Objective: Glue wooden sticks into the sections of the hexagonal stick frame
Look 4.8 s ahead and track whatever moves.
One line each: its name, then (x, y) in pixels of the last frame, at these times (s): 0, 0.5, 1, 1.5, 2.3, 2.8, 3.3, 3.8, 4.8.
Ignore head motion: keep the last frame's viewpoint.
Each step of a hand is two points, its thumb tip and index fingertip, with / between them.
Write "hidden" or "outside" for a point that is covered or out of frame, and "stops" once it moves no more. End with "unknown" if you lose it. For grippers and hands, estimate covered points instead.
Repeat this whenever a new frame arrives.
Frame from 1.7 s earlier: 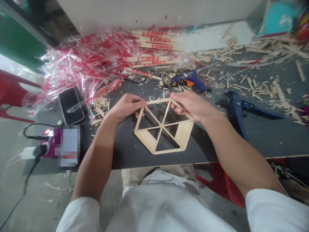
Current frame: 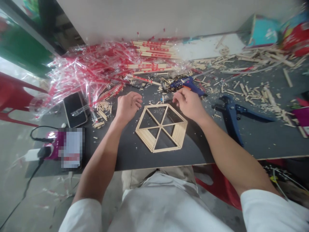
hexagonal wooden stick frame: (161, 127) (161, 127) (161, 131) (165, 138) (162, 127) stops
left hand: (136, 98)/(141, 99) (151, 105)/(151, 103) (156, 111)/(150, 111) (159, 117)/(155, 116) (146, 103)/(145, 104) (148, 104)/(147, 107) (150, 108)/(148, 109) (150, 110)/(148, 110) (144, 88)/(141, 90)
right hand: (174, 94)/(176, 101) (175, 97)/(172, 99) (197, 75)/(193, 80) (204, 73)/(197, 77) (193, 80)/(188, 86) (177, 93)/(182, 99) (185, 93)/(187, 95) (192, 88)/(193, 88) (195, 91)/(189, 90)

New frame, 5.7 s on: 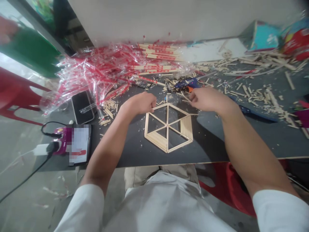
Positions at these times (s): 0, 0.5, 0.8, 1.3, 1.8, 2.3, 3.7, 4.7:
short wooden stick: (158, 105) (161, 107) (160, 108) (160, 108) (160, 108) (160, 108) (163, 108) (169, 106)
left hand: (150, 111)/(152, 110) (156, 106)/(159, 108) (154, 105)/(155, 106) (154, 107)/(155, 109) (154, 107)/(155, 109) (157, 105)/(159, 108) (162, 110)/(162, 109) (159, 110)/(158, 111)
right hand: (189, 103)/(192, 102) (168, 108)/(167, 109) (167, 109)/(165, 110) (166, 109)/(164, 111) (166, 109)/(163, 111) (166, 109)/(164, 112) (165, 108)/(163, 111) (176, 104)/(177, 107)

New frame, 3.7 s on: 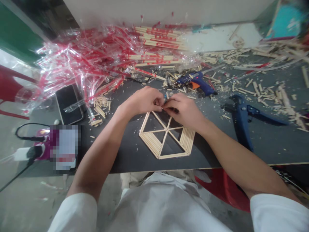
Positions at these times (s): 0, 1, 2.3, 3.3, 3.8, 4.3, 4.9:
hexagonal wooden stick frame: (167, 130) (167, 130) (163, 124) stops
short wooden stick: (162, 107) (168, 105) (163, 106) (170, 106) (170, 106) (171, 105) (167, 102)
left hand: (160, 109)/(160, 108) (157, 109)/(156, 110) (158, 102)/(157, 103) (163, 108)/(164, 110) (162, 106)/(163, 109) (163, 106)/(163, 110) (159, 102)/(160, 105)
right hand: (164, 108)/(162, 111) (177, 104)/(178, 106) (174, 108)/(177, 110) (176, 109)/(177, 107) (174, 109)/(177, 107) (174, 108)/(177, 107) (174, 103)/(173, 104)

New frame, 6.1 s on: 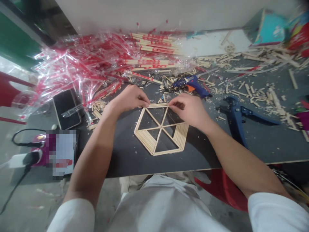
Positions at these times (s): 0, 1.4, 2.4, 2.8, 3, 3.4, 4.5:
short wooden stick: (158, 105) (163, 104) (164, 104) (164, 104) (164, 104) (165, 104) (162, 105)
left hand: (147, 106)/(148, 106) (156, 105)/(157, 109) (159, 104)/(159, 104) (162, 105)/(157, 111) (158, 107)/(157, 111) (158, 108)/(159, 111) (156, 111)/(156, 111)
right hand: (170, 106)/(169, 108) (169, 106)/(168, 107) (168, 105)/(166, 106) (165, 106)/(168, 106) (164, 107)/(169, 106) (164, 109)/(169, 108) (187, 89)/(186, 92)

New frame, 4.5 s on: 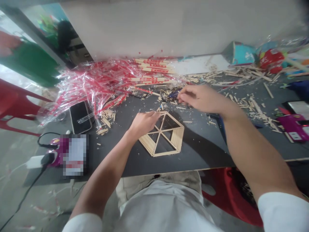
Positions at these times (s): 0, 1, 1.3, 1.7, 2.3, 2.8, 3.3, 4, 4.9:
blue cutting pliers: (220, 121) (220, 121) (220, 121) (227, 120) (207, 106) (171, 108) (174, 109) (170, 112) (170, 112)
short wooden stick: (161, 113) (162, 113) (162, 112) (161, 113) (158, 106) (155, 103) (157, 104) (158, 106) (160, 106)
left hand: (157, 118)/(156, 118) (158, 117)/(158, 117) (157, 117)/(158, 117) (156, 117)/(158, 117) (155, 109)/(155, 114) (152, 107)/(154, 110) (154, 108)/(156, 110) (157, 111)/(157, 115) (158, 112)/(159, 112)

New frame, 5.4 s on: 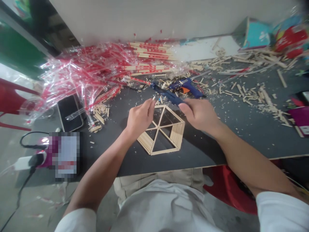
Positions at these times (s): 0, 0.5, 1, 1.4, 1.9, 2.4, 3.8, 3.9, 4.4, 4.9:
blue cutting pliers: (171, 97) (179, 93) (176, 104) (190, 96) (221, 76) (212, 80) (212, 84) stops
short wooden stick: (154, 99) (141, 95) (143, 95) (146, 104) (152, 107) (155, 109) hidden hidden hidden hidden
left hand: (154, 103)/(154, 104) (142, 96)/(144, 98) (144, 97)/(145, 99) (152, 109)/(153, 107) (153, 109)/(151, 108) (155, 110)/(152, 110) (162, 113)/(163, 112) stops
right hand: (179, 104)/(184, 116) (183, 100)/(183, 98) (180, 111)/(190, 106) (193, 104)/(200, 94) (219, 83)/(229, 80) (211, 84)/(220, 76) (175, 106)/(175, 109) (175, 106)/(175, 109) (176, 107)/(174, 109) (180, 105)/(173, 108)

